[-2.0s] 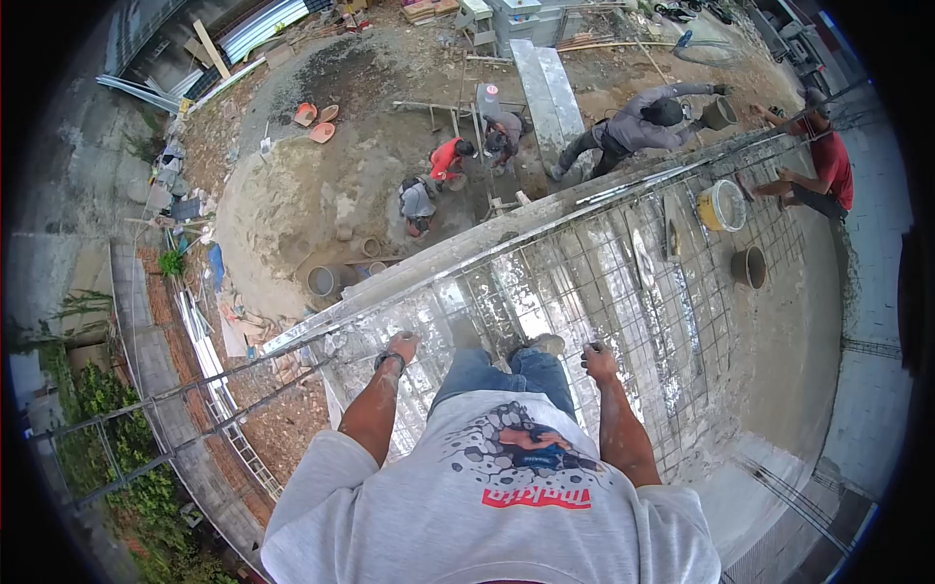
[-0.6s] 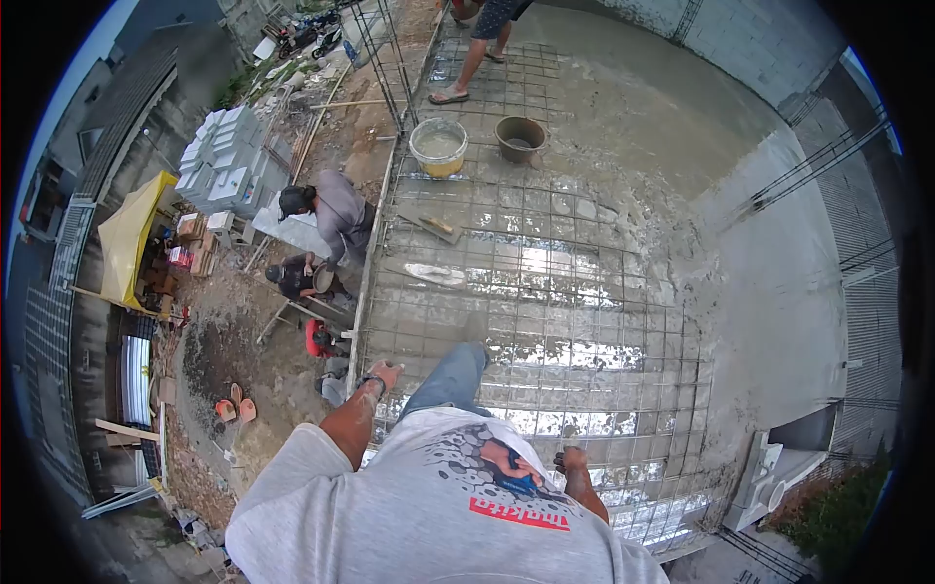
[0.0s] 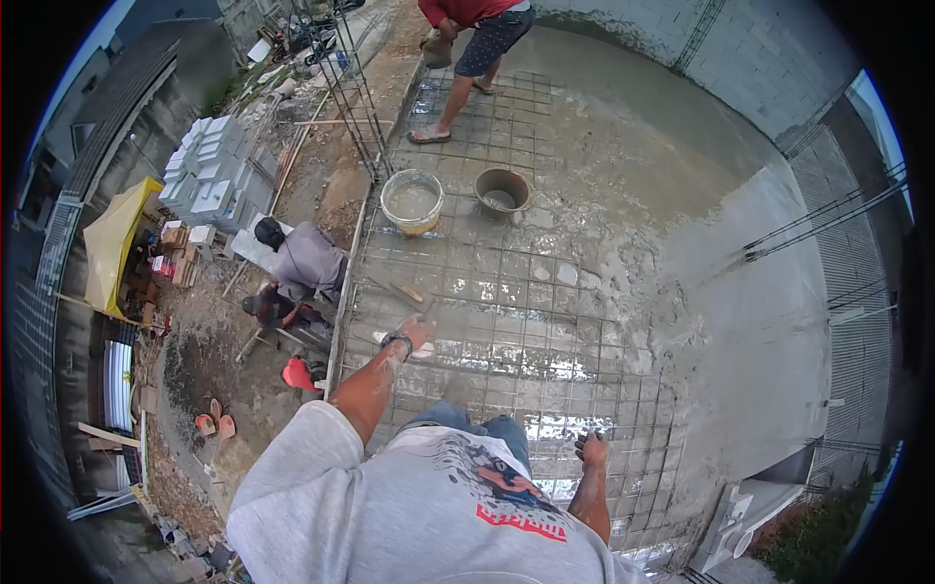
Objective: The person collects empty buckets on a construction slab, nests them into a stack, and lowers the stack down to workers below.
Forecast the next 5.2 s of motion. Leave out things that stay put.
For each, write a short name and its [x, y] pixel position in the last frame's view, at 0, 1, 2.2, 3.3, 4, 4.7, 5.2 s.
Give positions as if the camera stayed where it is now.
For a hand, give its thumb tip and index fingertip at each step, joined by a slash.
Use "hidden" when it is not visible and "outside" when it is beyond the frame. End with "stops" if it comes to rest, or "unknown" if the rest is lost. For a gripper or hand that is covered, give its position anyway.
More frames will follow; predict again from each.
cement-coated orange bucket: [501, 193] [501, 193] [501, 193] [520, 155] [514, 186] [451, 273] [454, 283]
cement-coated grey bucket: [435, 51] [435, 51] [435, 51] [466, 160] [489, 195] [463, 298] [469, 305]
left hand: [433, 324]/[422, 319] [481, 282]/[467, 285] [457, 171]/[432, 175] [456, 157]/[440, 163] [482, 195]/[490, 205] [462, 276]/[472, 298] [462, 290]/[478, 304]
right hand: [589, 431]/[587, 430] [639, 326]/[636, 328] [513, 209]/[511, 221] [527, 169]/[523, 168] [523, 197]/[519, 197] [497, 189]/[503, 190] [471, 201]/[462, 183]

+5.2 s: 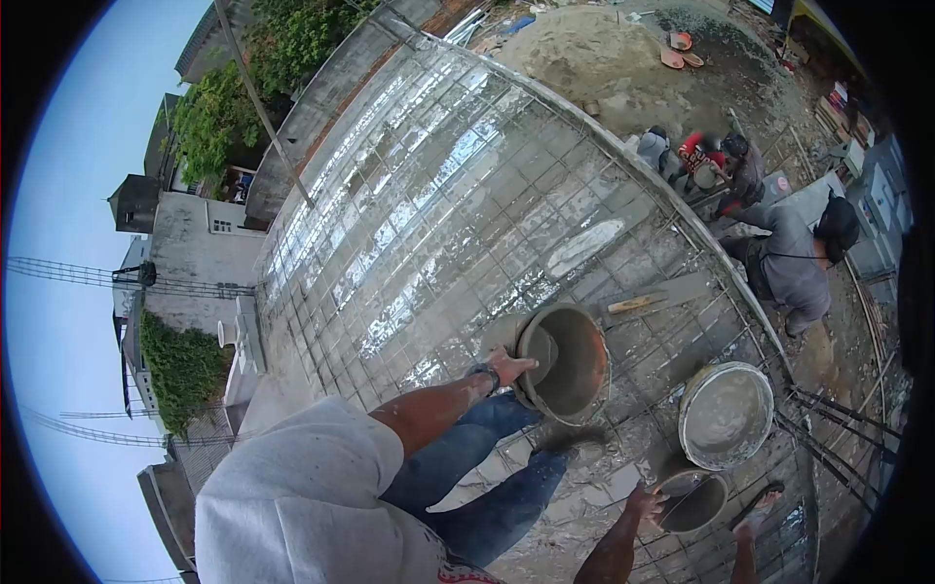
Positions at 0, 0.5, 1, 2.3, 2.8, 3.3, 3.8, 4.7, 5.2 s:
cement-coated orange bucket: [562, 362] [597, 420] [555, 404] [478, 354] [474, 344] hidden hidden [513, 344] [531, 345]
cement-coated grey bucket: [511, 350] [548, 410] [503, 403] [457, 353] [460, 341] hidden hidden [501, 338] [511, 341]
cement-coated orange bucket: [690, 501] [691, 500] [648, 490] [483, 328] [502, 338] [511, 346] [559, 361] [537, 364] [510, 357]
cement-coated orange bucket: hidden hidden hidden [612, 515] [612, 515] [612, 515] [620, 515] [587, 415] [538, 336]
left hand: [534, 363]/[507, 362] [568, 423]/[549, 411] [520, 410]/[502, 406] [454, 345]/[456, 348] [458, 342]/[467, 343] [484, 354]/[485, 357] [527, 368]/[519, 361] [513, 378]/[489, 352] [494, 380]/[493, 355]
right hand: [640, 484]/[669, 496] [656, 488]/[672, 496] [656, 515]/[664, 521] [469, 386]/[469, 367] [482, 398]/[485, 379] [493, 399]/[505, 382] [600, 492]/[612, 503] [603, 476]/[594, 476] [499, 379]/[528, 364]

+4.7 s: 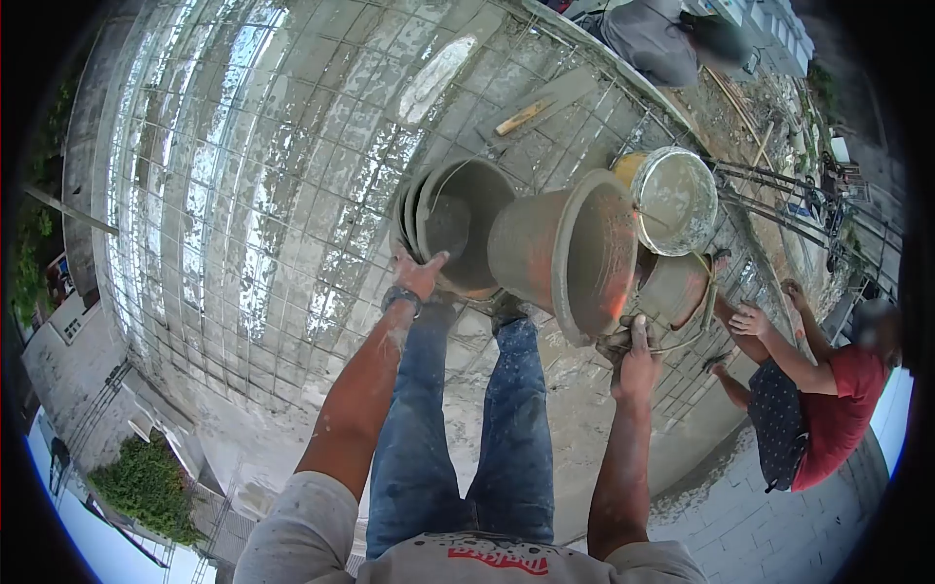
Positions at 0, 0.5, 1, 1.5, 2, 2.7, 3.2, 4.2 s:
cement-coated orange bucket: [419, 219] [440, 209] [460, 199] hidden hidden hidden hidden [221, 324]
cement-coated grey bucket: [403, 219] [417, 217] [429, 215] hidden hidden hidden hidden [183, 344]
cement-coated orange bucket: [465, 226] [423, 235] [476, 193] hidden hidden hidden hidden [237, 316]
cement-coated orange bucket: [567, 255] [464, 191] [525, 179] [504, 205] [522, 203] [497, 224] [419, 246] [262, 305]
cement-coated orange bucket: [675, 289] [675, 289] [675, 289] [675, 289] [685, 296] [629, 288] [451, 232] [262, 306]
left hand: [446, 258]/[394, 245] [421, 273]/[398, 245] [423, 247]/[403, 240] [472, 183]/[449, 195] [507, 191]/[473, 190] [473, 239]/[426, 214] [412, 271]/[376, 244] [205, 319]/[206, 315]
right hand: [644, 317]/[630, 321] [451, 272]/[478, 232] [497, 207]/[515, 195] [475, 211]/[488, 198] [678, 321]/[666, 338] [630, 331]/[636, 321] [456, 272]/[462, 243] [210, 358]/[238, 317]

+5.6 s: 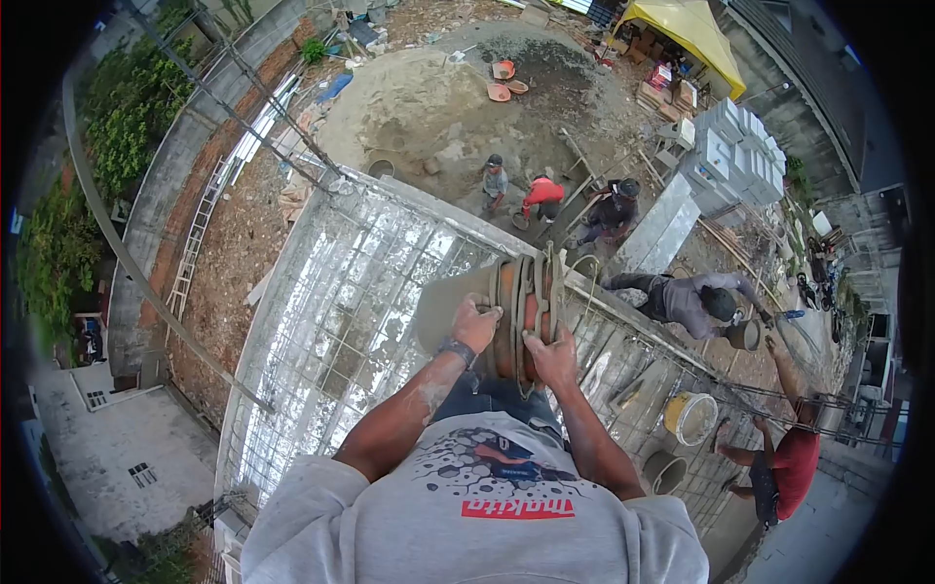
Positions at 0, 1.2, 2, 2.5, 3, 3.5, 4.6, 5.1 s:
cement-coated orange bucket: [508, 317] [402, 155] [368, 99] hidden hidden hidden hidden hidden
cement-coated grey bucket: [459, 314] [367, 154] [338, 105] [346, 23] hidden hidden hidden hidden
cement-coated orange bucket: [524, 317] [415, 154] [378, 96] hidden hidden hidden hidden hidden
cement-coated orange bucket: [539, 315] [429, 153] [389, 92] hidden hidden hidden hidden hidden
cement-coated orange bucket: [554, 312] [444, 149] [399, 87] [364, 0] hidden hidden hidden hidden
left hand: [497, 310]/[488, 305] [393, 159]/[389, 159] [366, 93]/[366, 98] [314, 20]/[312, 24] [294, 260]/[288, 277] [295, 137]/[293, 140] [477, 274]/[476, 263] [515, 310]/[515, 305]
right hand: [530, 337]/[539, 320] [405, 152]/[421, 153] [373, 85]/[387, 86] [370, 6]/outside [466, 239]/[481, 251] [398, 117]/[411, 120] [464, 467]/[458, 468] [517, 479]/[508, 480]

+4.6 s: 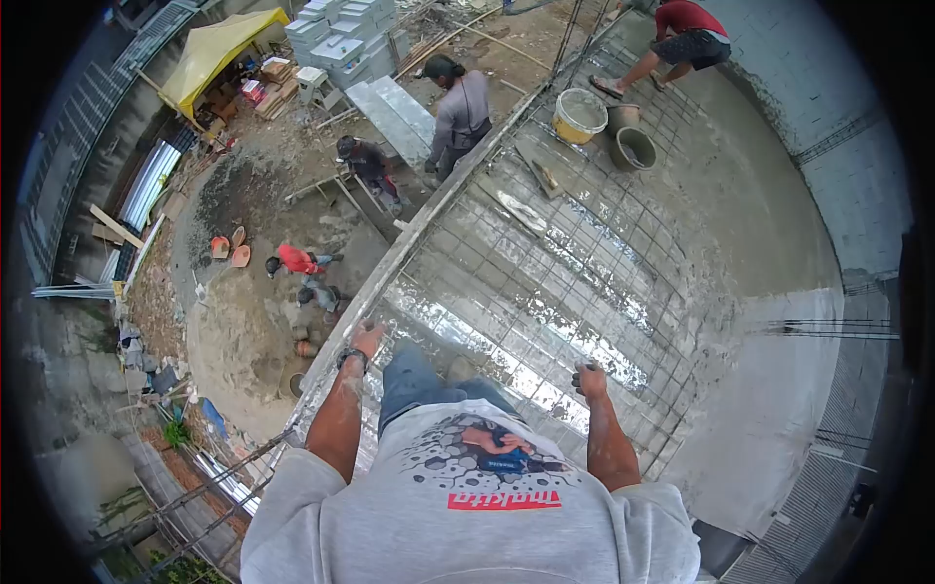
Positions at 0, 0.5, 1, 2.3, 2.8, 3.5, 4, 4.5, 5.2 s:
orange-rimmed bucket with yellow handle: [624, 120] [624, 120] [624, 120] [624, 120] [624, 120] [641, 149] [649, 142] [640, 156] [623, 167]
left hand: [382, 325]/[374, 323] [427, 289]/[424, 288] [541, 136]/[531, 139] [620, 145]/[605, 148] [640, 115]/[626, 123] [639, 135]/[630, 135] [653, 143]/[647, 143] [645, 141]/[633, 150] [637, 161]/[629, 176]
right hand: [574, 362]/[576, 367] [598, 309]/[598, 318] [640, 277]/[638, 284] [715, 199]/[714, 207] [694, 113]/[694, 115] [659, 143]/[660, 144] [665, 125]/[663, 126] [647, 137]/[647, 136] [654, 130]/[652, 131]

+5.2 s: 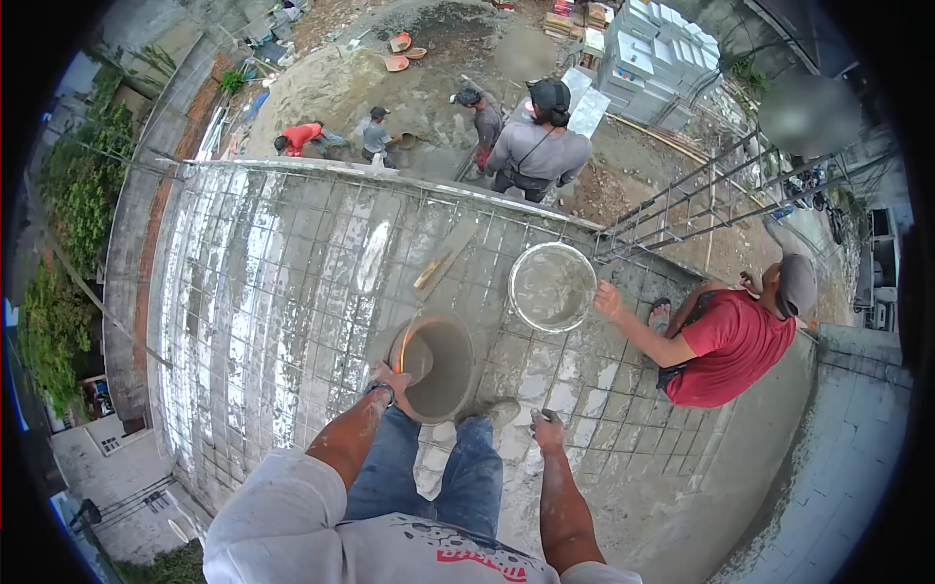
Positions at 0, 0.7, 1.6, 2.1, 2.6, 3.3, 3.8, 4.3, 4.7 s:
orange-rimmed bucket with yellow handle: [434, 366] [218, 368] [177, 377] [150, 316] [123, 266] [133, 158] [152, 122] [166, 78] [168, 68]
left hand: [406, 379]/[379, 368] [233, 392]/[240, 403] [193, 407]/[202, 404] [155, 342]/[163, 341] [125, 284]/[131, 285] [127, 175]/[129, 182] [144, 134]/[145, 140] [157, 85]/[157, 94] [152, 90]/[148, 99]
right hand: [534, 412]/[544, 411] [474, 332]/[485, 335] [233, 133]/[248, 128] [265, 166]/[276, 161] [184, 151]/[196, 148] [191, 120]/[199, 122] [180, 119]/[185, 123] [152, 142]/[158, 146] [149, 132]/[155, 136]

